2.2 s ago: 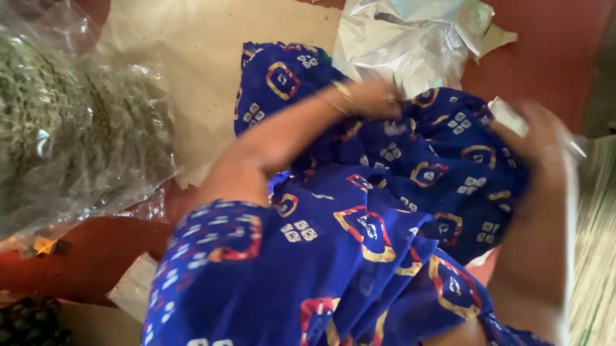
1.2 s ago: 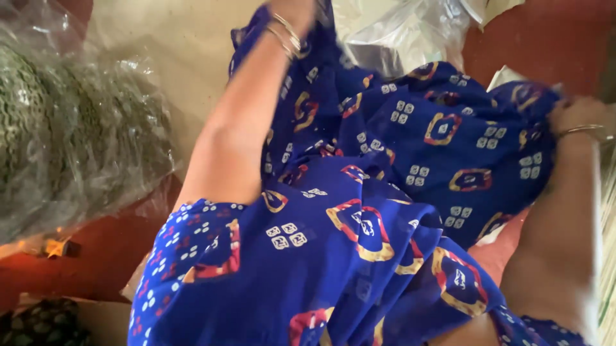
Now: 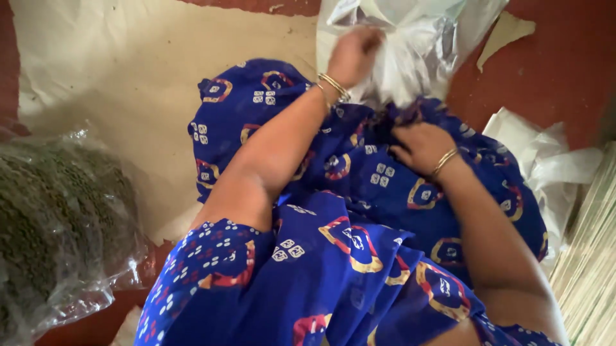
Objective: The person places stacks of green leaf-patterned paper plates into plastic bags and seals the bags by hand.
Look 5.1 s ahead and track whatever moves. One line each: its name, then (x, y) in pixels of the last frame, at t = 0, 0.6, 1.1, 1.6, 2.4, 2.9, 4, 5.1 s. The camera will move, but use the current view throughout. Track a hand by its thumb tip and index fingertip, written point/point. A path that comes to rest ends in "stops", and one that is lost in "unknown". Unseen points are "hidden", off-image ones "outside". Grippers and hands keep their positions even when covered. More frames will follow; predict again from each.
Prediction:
clear plastic bag: (414, 43) (405, 58) (438, 42) (435, 97) (414, 116) (434, 109) (450, 91) (463, 91)
left hand: (377, 45)/(378, 41) (376, 9)/outside (411, 30)/(413, 26) (405, 64)/(417, 59) (416, 107)/(415, 104) (407, 66)/(411, 60) (387, 42)/(393, 18) (402, 67)/(416, 34)
right hand: (395, 145)/(398, 130) (400, 94)/(406, 87) (391, 133)/(399, 90) (424, 145)/(432, 125) (433, 99)/(428, 104) (431, 110)/(428, 107) (420, 142)/(422, 131) (591, 75)/(574, 82)

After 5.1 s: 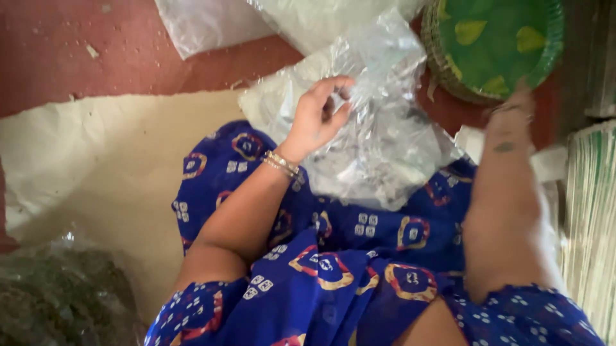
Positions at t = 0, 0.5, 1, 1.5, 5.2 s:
stack of green leaf-patterned paper plates: (493, 40) (524, 16) (419, 139) (390, 161) hidden
clear plastic bag: (375, 125) (374, 123) (343, 64) (369, 74) hidden
left hand: (348, 108)/(349, 81) (348, 124)/(359, 105) (354, 106)/(357, 80) (363, 121)/(375, 109) (29, 285)/outside
right hand: (524, 68)/(514, 76) (550, 62)/(548, 52) (505, 170)/(496, 170) (408, 116)/(428, 70) (349, 131)/(353, 109)

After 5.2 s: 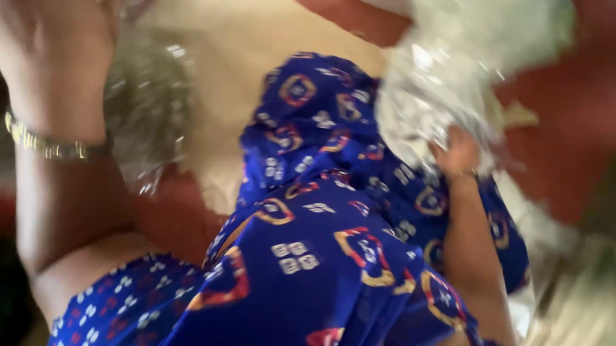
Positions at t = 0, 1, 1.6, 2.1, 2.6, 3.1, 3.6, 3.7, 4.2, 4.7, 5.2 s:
clear plastic bag: (438, 111) (464, 133) (464, 132) (536, 202) (479, 195) (486, 191) (479, 179) (478, 178) (482, 173) (498, 188) (475, 161)
left hand: (132, 93)/(105, 51) (429, 12)/(431, 16) (438, 238)/(435, 233) (470, 231)/(477, 230) (433, 290)/(439, 286) (451, 203)/(470, 200) (448, 256)/(483, 231) (443, 271)/(474, 253) (474, 244)/(475, 224) (500, 157)/(520, 144) (466, 145)/(485, 129)
right hand: (430, 144)/(450, 127) (429, 206)/(429, 202) (451, 189)/(497, 173) (571, 258)/(563, 243) (496, 233)/(490, 230) (459, 239)/(462, 236) (483, 228)/(468, 225) (475, 227)/(465, 226) (471, 227)/(473, 230) (514, 238)/(517, 239) (437, 211)/(472, 187)

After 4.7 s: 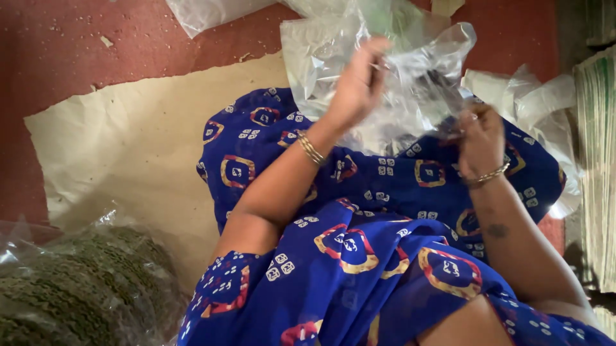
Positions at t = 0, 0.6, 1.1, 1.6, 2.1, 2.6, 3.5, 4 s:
stack of green leaf-patterned paper plates: hidden outside outside outside outside outside (390, 127) (369, 102)
clear plastic bag: (414, 86) (383, 78) (378, 82) (391, 83) (386, 88) (369, 66) (375, 35) (355, 39)
left hand: (380, 68)/(382, 46) (357, 77)/(358, 53) (339, 50)/(339, 9) (367, 84)/(373, 46) (349, 85)/(360, 75) (358, 45)/(370, 22) (299, 72)/(305, 65) (281, 83)/(282, 87)
right hand: (464, 113)/(467, 111) (390, 142)/(399, 101) (403, 146)/(396, 108) (549, 2)/(532, 13) (593, 9)/(600, 16) unknown

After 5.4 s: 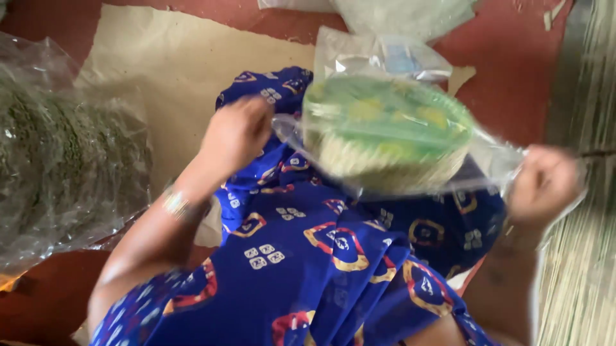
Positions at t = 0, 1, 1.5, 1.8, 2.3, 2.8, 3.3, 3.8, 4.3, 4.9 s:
clear plastic bag: hidden (382, 83) (382, 83) (382, 83) (382, 83) (420, 103) (444, 58) (464, 55) (406, 106) (403, 99)
flat bundle of clear plastic bags: (366, 56) (366, 56) (366, 56) (366, 56) (366, 56) (366, 56) (386, 23) (403, 46) (369, 42) (364, 46)
right hand: (539, 162)/(536, 164) (401, 162)/(396, 155) (376, 154)/(377, 148) (379, 157)/(381, 152) (370, 178)/(369, 160) (435, 164)/(422, 169) (443, 63)/(447, 61) (495, 101)/(514, 95) (455, 119)/(454, 108) (466, 116)/(467, 111)

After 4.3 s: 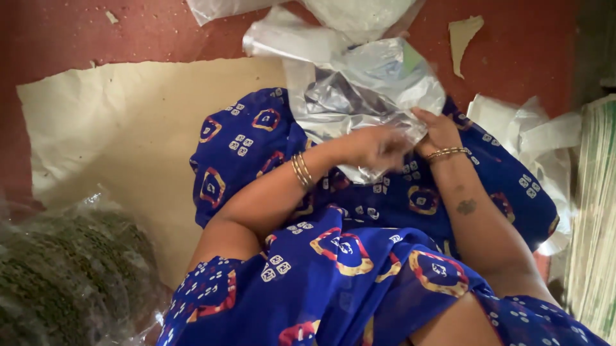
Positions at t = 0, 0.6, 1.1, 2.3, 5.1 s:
stack of green leaf-patterned paper plates: hidden hidden hidden (532, 8) (560, 25)
clear plastic bag: (371, 106) (369, 97) (428, 85) (381, 76) (383, 92)
flat bundle of clear plastic bags: (313, 62) (314, 64) (331, 69) (295, 46) (295, 46)
left hand: (390, 173)/(394, 162) (288, 6)/(258, 2) (290, 36)/outside (391, 98)/(387, 92) (368, 71)/(369, 38)
right hand: (420, 105)/(416, 94) (430, 98)/(430, 93) (461, 105)/(464, 95) (399, 94)/(400, 85) outside/(615, 87)

